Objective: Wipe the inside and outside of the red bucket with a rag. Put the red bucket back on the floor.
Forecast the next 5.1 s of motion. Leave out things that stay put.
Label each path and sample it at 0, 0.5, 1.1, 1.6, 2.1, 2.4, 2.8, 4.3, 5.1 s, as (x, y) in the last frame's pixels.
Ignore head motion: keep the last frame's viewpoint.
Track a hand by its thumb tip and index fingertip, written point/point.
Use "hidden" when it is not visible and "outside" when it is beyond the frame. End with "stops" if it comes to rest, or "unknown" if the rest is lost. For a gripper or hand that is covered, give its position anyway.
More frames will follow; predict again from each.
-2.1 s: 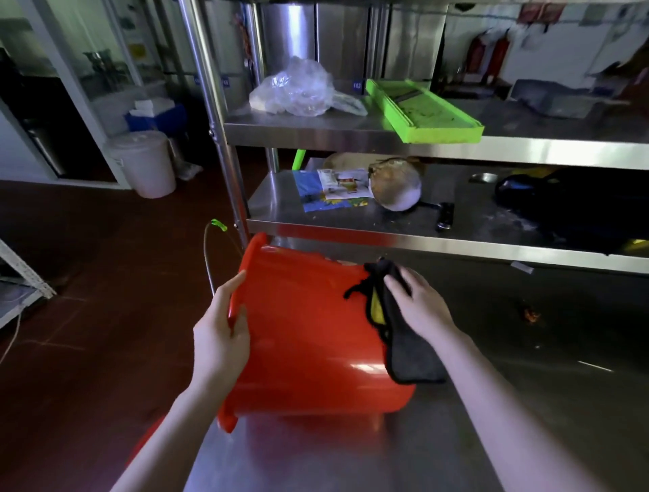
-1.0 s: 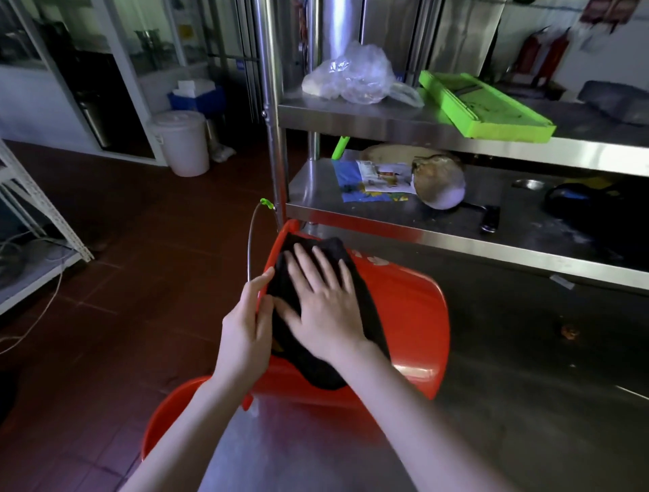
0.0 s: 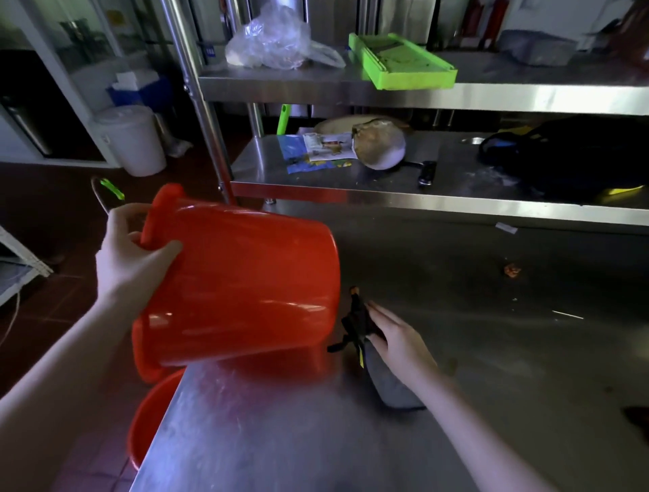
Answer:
red plastic bucket: (238, 284) (152, 303) (77, 314) (52, 305) (52, 306) (85, 307) (112, 304) (183, 328) (183, 328)
red plastic bucket: (152, 418) (152, 418) (152, 418) (152, 418) (152, 418) (152, 418) (152, 418) (153, 398) outside
black and yellow rag: (375, 353) (330, 359) stops
left hand: (181, 240)/(150, 203) (151, 311)/(138, 224) (100, 347)/(94, 270) outside outside (20, 342)/outside (59, 333)/(56, 320) (127, 439)/(132, 428) outside
right hand: (370, 335)/(363, 302) (242, 256)/(234, 235) (121, 242)/(169, 253) (105, 252)/(125, 250) (127, 300)/(135, 297) (140, 310)/(162, 304) (157, 318)/(161, 309) (221, 408)/(232, 391) (102, 363)/(121, 334)

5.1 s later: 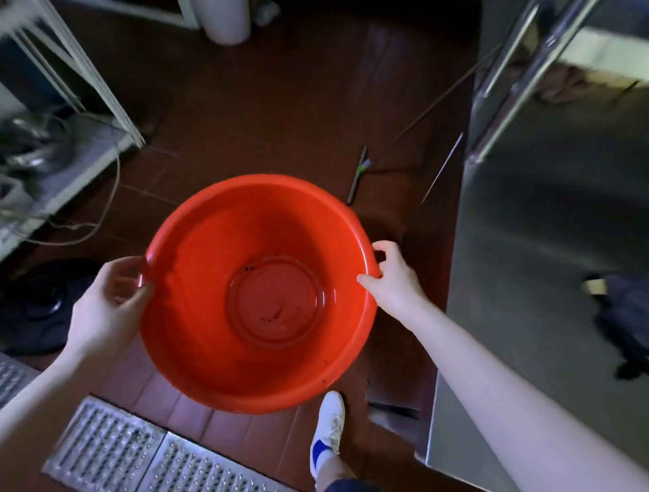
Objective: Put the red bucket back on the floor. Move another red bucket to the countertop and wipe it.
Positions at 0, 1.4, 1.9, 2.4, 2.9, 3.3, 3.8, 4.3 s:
red plastic bucket: (260, 294) outside outside outside outside outside outside outside
black and yellow rag: (623, 320) (625, 321) outside outside outside outside outside outside
left hand: (153, 285)/(142, 262) (513, 251)/(471, 224) outside outside outside outside outside outside
right hand: (359, 273)/(372, 241) outside outside unknown

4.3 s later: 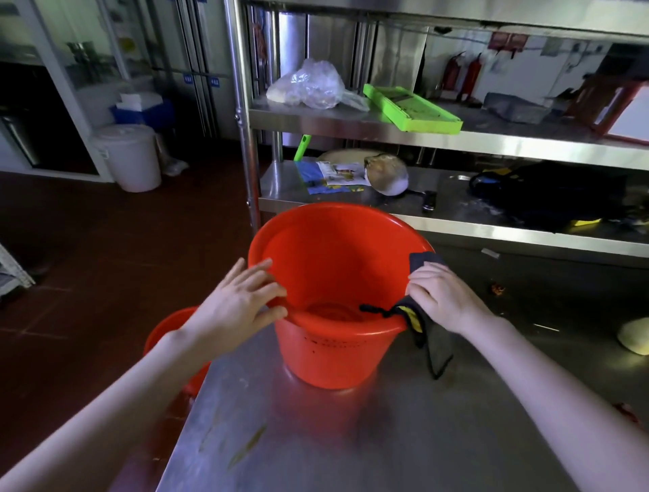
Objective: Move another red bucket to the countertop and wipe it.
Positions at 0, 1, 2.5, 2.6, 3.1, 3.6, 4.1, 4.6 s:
red plastic bucket: (340, 292) (331, 289) (329, 292) (333, 293) (333, 287) (342, 292) (332, 289) (322, 283)
black and yellow rag: (421, 309) (363, 357) (392, 320) (410, 310) (365, 338) (406, 326) (405, 318) (336, 341)
left hand: (287, 309)/(283, 297) (321, 341)/(321, 331) (300, 320)/(294, 304) (272, 316)/(277, 301) (309, 334)/(311, 315) (288, 309)/(287, 309) (288, 328)/(290, 318) (274, 335)/(271, 322)
right hand: (411, 281)/(414, 299) (350, 319)/(354, 339) (386, 296)/(389, 313) (402, 287)/(407, 303) (354, 307)/(359, 327) (392, 298)/(399, 320) (397, 295)/(407, 314) (309, 317)/(325, 344)

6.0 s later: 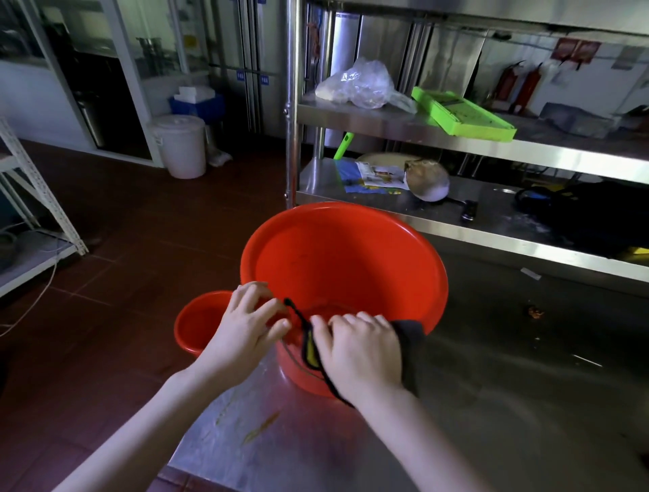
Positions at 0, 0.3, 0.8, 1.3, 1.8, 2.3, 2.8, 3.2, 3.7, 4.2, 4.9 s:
red plastic bucket: (343, 289) (338, 299) (338, 299) (332, 307) (360, 289) (364, 290) (378, 292) (395, 293) (392, 283) (382, 288) (377, 289)
black and yellow rag: (360, 353) (346, 381) (331, 402) (346, 384) (352, 372) (341, 364) (354, 321) (333, 331) (377, 322) (359, 320) (375, 310)
left hand: (293, 315)/(286, 312) (263, 305)/(251, 270) (252, 344)/(222, 299) (268, 347)/(232, 316) (279, 315)/(281, 287) (285, 316)/(287, 295) (289, 321)/(289, 305) (301, 332)/(300, 319) (311, 348)/(306, 332) (315, 354)/(307, 350) (288, 330)/(293, 313)
right hand: (317, 321)/(338, 347) (286, 413)/(311, 379) (313, 447)/(308, 403) (329, 430)/(327, 399) (343, 377)/(329, 354) (324, 374)/(323, 350) (336, 310)/(348, 294) (313, 322)/(322, 301) (354, 313)/(360, 299) (340, 311)/(347, 295) (354, 304)/(358, 289)

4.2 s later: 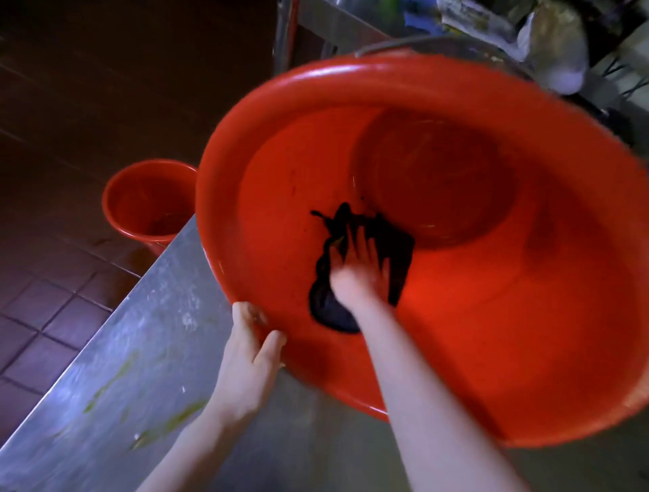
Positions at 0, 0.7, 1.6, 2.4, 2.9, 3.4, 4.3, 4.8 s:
red plastic bucket: (431, 246) (419, 243) (415, 229) (410, 235) (415, 232) (412, 226) (432, 262) (403, 224)
black and yellow rag: (361, 268) (387, 256) (320, 315) (393, 253) (345, 279) (333, 295) (351, 311) (361, 260)
left hand: (278, 334)/(266, 327) (240, 274)/(254, 248) (275, 314)/(279, 294) (249, 280)/(269, 232) (277, 302)/(286, 262) (277, 303)/(288, 264) (282, 307)/(284, 262) (290, 320)/(282, 272)
right hand: (335, 249)/(351, 225) (357, 240)/(368, 217) (289, 304)/(308, 268) (369, 236)/(384, 216) (324, 259)/(345, 235) (303, 279)/(324, 247) (320, 294)/(342, 261) (333, 242)/(348, 218)

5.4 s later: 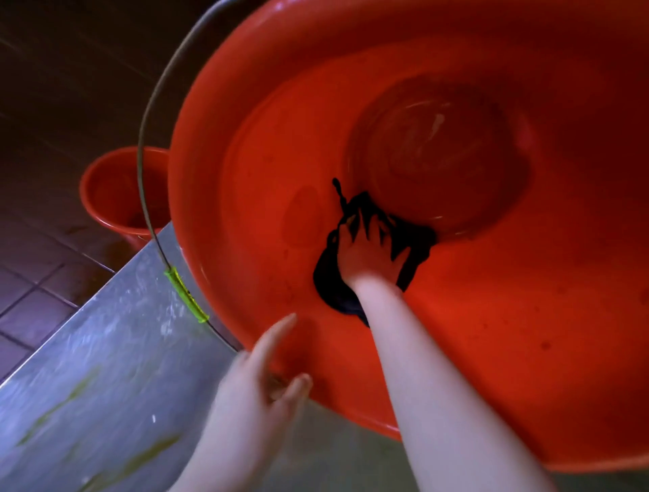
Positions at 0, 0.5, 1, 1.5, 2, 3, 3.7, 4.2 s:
red plastic bucket: (421, 223) (451, 268) (442, 260) (429, 242) (422, 231) (429, 237) (449, 227) (464, 221)
black and yellow rag: (371, 256) (403, 280) (389, 265) (361, 266) (379, 259) (374, 251) (335, 302) (319, 315)
left hand: (304, 376)/(301, 312) (257, 305)/(282, 251) (284, 342)/(296, 311) (285, 344)/(296, 311) (241, 288)/(252, 243) (259, 295)/(262, 244) (273, 352)/(278, 275) (270, 356)/(275, 253)
right hand: (344, 228)/(361, 210) (371, 256)/(387, 234) (366, 240)/(383, 223) (338, 235)/(361, 215) (353, 232)/(370, 212) (351, 228)/(363, 207) (308, 282)/(315, 246) (278, 292)/(303, 239)

